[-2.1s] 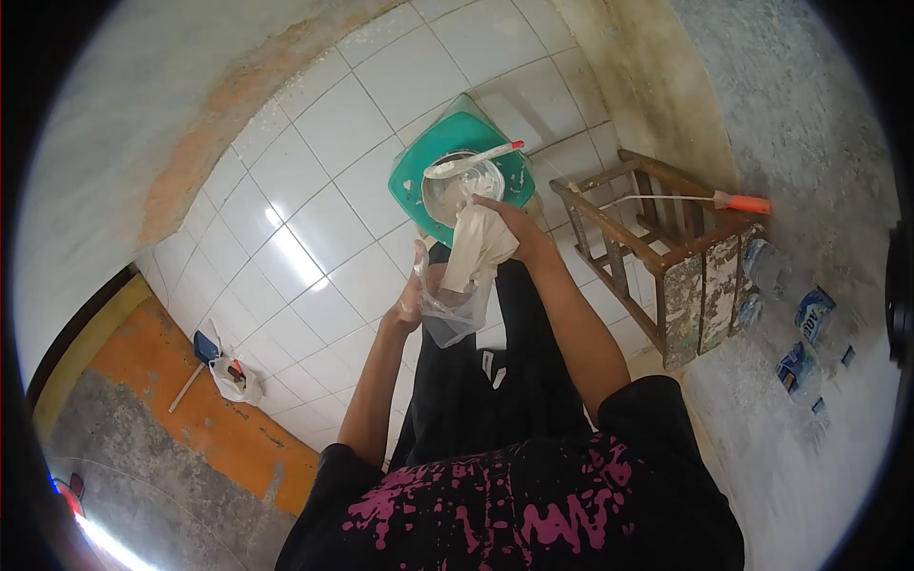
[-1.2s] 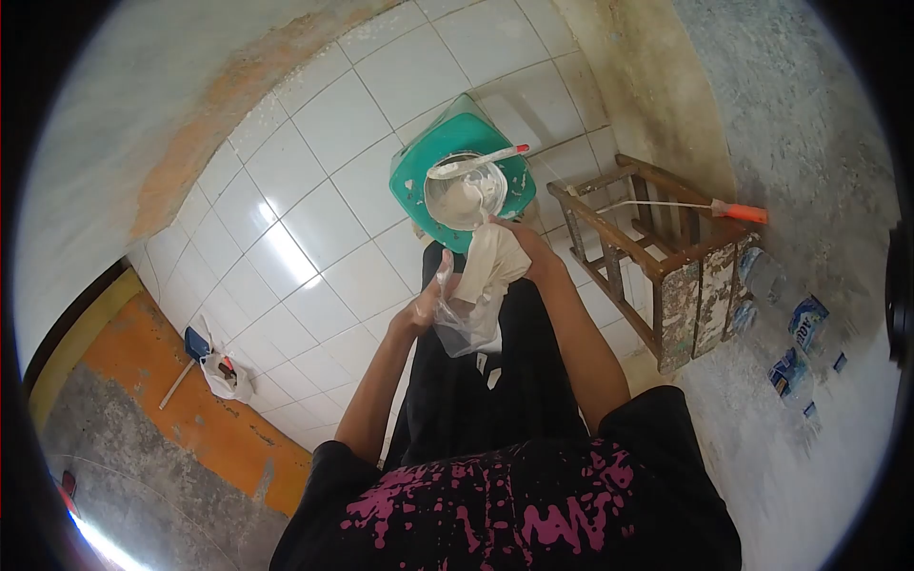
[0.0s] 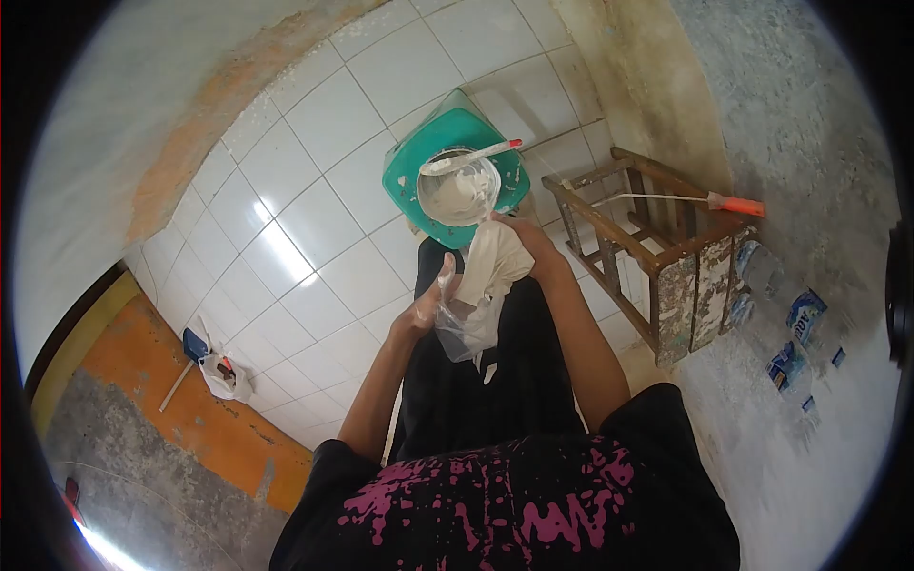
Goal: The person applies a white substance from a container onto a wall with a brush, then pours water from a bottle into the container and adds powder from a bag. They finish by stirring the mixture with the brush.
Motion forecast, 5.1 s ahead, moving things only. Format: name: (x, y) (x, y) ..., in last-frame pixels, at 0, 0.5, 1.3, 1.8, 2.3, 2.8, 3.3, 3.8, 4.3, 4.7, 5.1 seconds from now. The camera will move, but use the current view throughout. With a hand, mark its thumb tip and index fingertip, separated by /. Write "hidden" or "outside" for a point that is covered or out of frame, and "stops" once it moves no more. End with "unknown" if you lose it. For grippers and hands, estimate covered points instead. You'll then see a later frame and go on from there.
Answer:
clear plastic bag of powder: (484, 273) (479, 269) (474, 273) (480, 271) (481, 266) (478, 259) (475, 256) (477, 258) (473, 261) (511, 257) (621, 272)
left hand: (443, 257)/(475, 276) (431, 251)/(473, 280) (441, 261)/(471, 278) (472, 290)/(473, 307) (489, 298)/(464, 302) (487, 295)/(462, 265) (483, 286)/(462, 263) (487, 287)/(463, 256) (486, 294)/(466, 256) (403, 257)/(468, 250) (457, 254)/(464, 274)
right hand: (496, 214)/(484, 224) (491, 211)/(481, 217) (480, 213)/(472, 219) (471, 209)/(468, 215) (475, 220)/(473, 224) (476, 223)/(473, 227) (477, 216)/(478, 224) (475, 216)/(479, 216) (472, 240)/(475, 245) (527, 245)/(522, 248) (664, 287)/(664, 287)

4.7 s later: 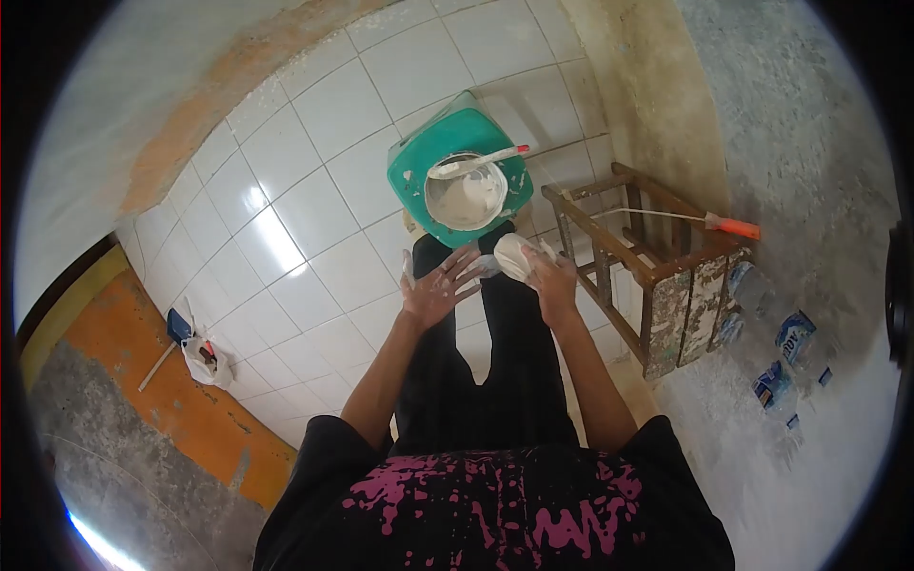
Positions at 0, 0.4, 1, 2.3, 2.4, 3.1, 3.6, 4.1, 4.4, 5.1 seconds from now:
clear plastic bag of powder: (513, 258) (602, 274) (682, 331) (644, 284) (643, 283) (657, 297) (651, 295) (653, 294) (667, 304) (678, 308)
left hand: (404, 251)/(468, 249) (457, 252)/(462, 273) (463, 272)/(467, 280) (459, 268)/(460, 285) (426, 277)/(430, 291) (400, 301)/(403, 304) (426, 314)/(420, 312) (447, 320)/(436, 316) (445, 317)/(434, 311) (502, 284)/(494, 277)
right hand: (529, 248)/(524, 250) (663, 297)/(661, 298) (757, 352)/(754, 370) (709, 328)/(711, 325) (708, 325)/(713, 324) (731, 354)/(726, 348) (704, 362)/(695, 359) (710, 364)/(706, 355) (732, 383)/(730, 373) (749, 387)/(745, 377)

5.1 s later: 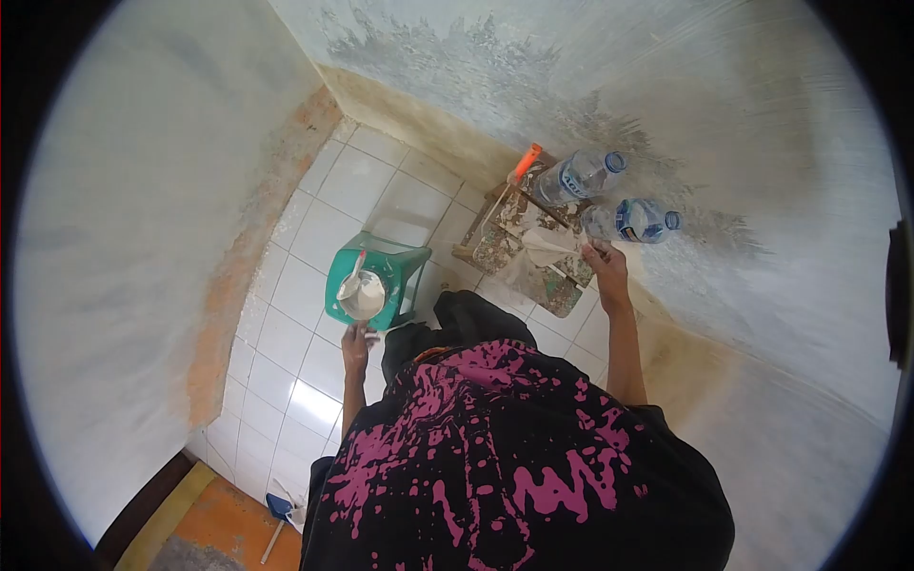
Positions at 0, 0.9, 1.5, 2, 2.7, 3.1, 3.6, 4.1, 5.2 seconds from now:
plastic water bottle with blue label: (633, 220) (633, 220) (633, 220) (633, 220) (633, 220) (656, 215) (432, 243) (396, 294) (393, 324)
left hand: (363, 322)/(368, 323) (406, 290)/(406, 288) (410, 289)/(409, 285) (399, 299)/(397, 298) (355, 331)/(369, 332) (353, 360)/(370, 365) (338, 376)/(356, 376) (349, 423)/(365, 419) (323, 416)/(341, 412)
right hand: (584, 245)/(583, 242) (576, 252)/(577, 252) (578, 255)/(577, 259) (585, 256)/(580, 262) (613, 238)/(656, 233) (628, 216)/(673, 210) (419, 286)/(417, 226) (392, 318)/(391, 273) (392, 349)/(399, 305)

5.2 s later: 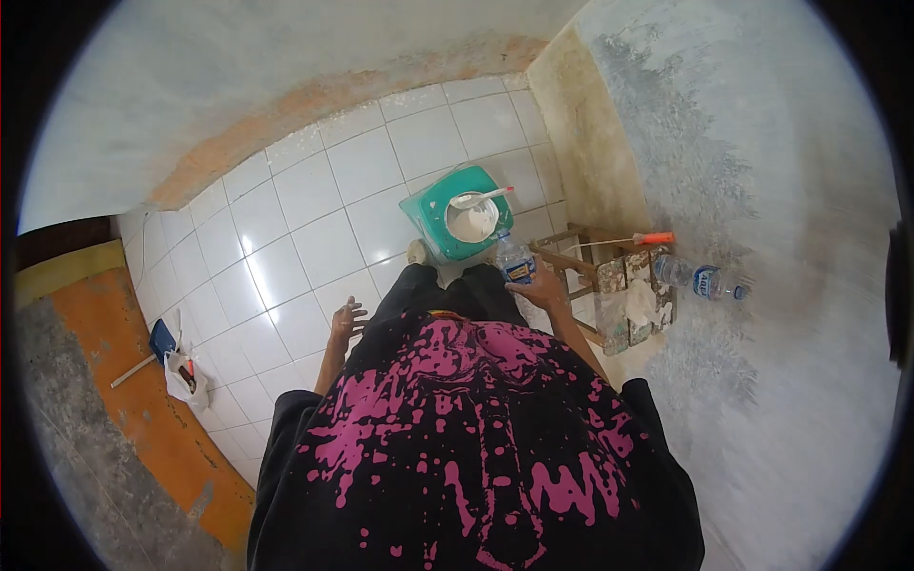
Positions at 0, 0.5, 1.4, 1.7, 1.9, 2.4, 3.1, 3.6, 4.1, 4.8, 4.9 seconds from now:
small white paint bucket: (471, 217) (471, 217) (471, 217) (470, 218) (469, 217) (472, 216) (449, 222) (449, 221) (465, 229) (483, 241) (470, 236)
paintbrush with red-tipped handle: (481, 197) (481, 197) (479, 197) (480, 197) (479, 196) (481, 197) (455, 202) (455, 198) (469, 201) (493, 201) (482, 193)
plastic water bottle with blue label: (517, 267) (519, 266) (518, 271) (520, 272) (522, 272) (568, 268) (727, 334) (704, 323) stops
left hand: (349, 294)/(360, 302) (427, 244)/(429, 244) (503, 232)/(503, 236) (504, 229)/(505, 236) (507, 231)/(507, 236) (498, 237)/(506, 232) (446, 231)/(432, 227) (456, 240)/(439, 234) (473, 256)/(461, 245) (482, 275)/(470, 274) (459, 272)/(444, 276)
right hand: (509, 287)/(534, 257) (509, 284)/(535, 254) (502, 282)/(525, 253) (506, 281)/(529, 251) (506, 282)/(531, 251) (546, 282)/(573, 254) (722, 325)/(737, 333) (696, 315)/(713, 326) (672, 324)/(680, 324) (534, 208)/(518, 189) (513, 202)/(496, 191)

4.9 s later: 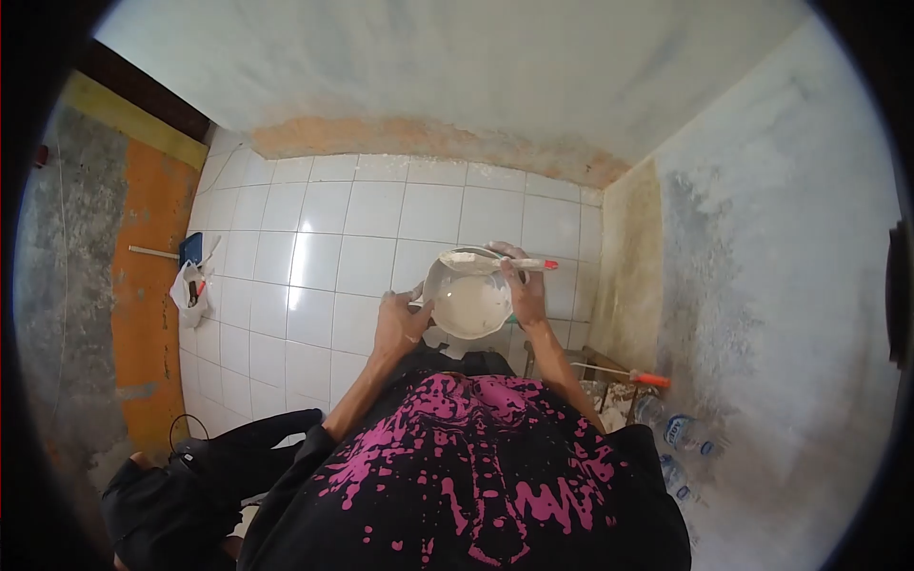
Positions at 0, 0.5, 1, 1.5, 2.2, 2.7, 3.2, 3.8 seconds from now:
small white paint bucket: (470, 294) (339, 210) (282, 172) (279, 129) (289, 87) (265, 80) (241, 89) (238, 90)
paintbrush with red-tipped handle: (497, 263) (368, 190) (297, 139) (261, 113) (266, 85) (254, 83) (236, 80) (236, 85)
left hand: (433, 301)/(423, 303) (300, 193)/(317, 206) (254, 158)/(279, 166) (250, 123)/(271, 129) (261, 83)/(282, 83) (244, 71)/(260, 80) (226, 80)/(240, 88) (223, 83)/(237, 89)
right hand: (500, 261)/(493, 249) (369, 180)/(372, 175) (294, 138)/(300, 131) (262, 124)/(257, 111) (270, 86)/(262, 83) (260, 83)/(251, 83) (228, 81)/(239, 83) (229, 87)/(234, 98)

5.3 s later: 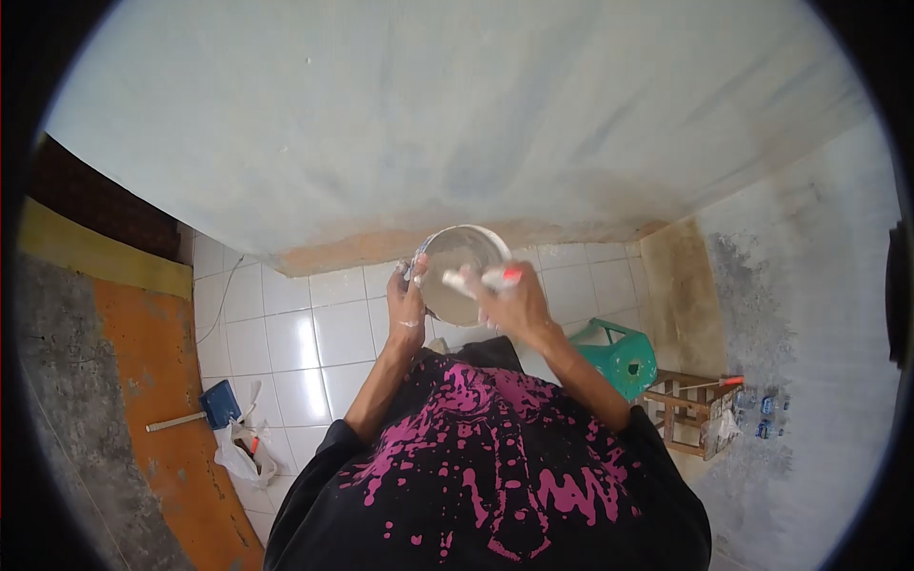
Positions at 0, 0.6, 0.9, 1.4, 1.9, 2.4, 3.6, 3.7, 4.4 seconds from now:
small white paint bucket: (463, 274) (464, 276) (461, 274) (459, 270) (461, 270) (457, 262) (447, 249) stops
paintbrush with red-tipped handle: (481, 278) (475, 271) (474, 278) (478, 275) (490, 263) (481, 265) (482, 262) (487, 267) (484, 248)
left hand: (421, 259)/(427, 264) (421, 255)/(433, 264) (419, 255)/(426, 261) (416, 250)/(424, 258) (421, 246)/(426, 254) (418, 244)/(420, 251) (403, 240)/(403, 231) stops
right hand: (465, 268)/(475, 292) (462, 264)/(476, 284) (461, 272)/(480, 288) (467, 276)/(484, 286) (479, 264)/(481, 265) (474, 261)/(481, 271) (468, 252)/(470, 262) (472, 256)/(475, 265) (471, 235)/(473, 251)

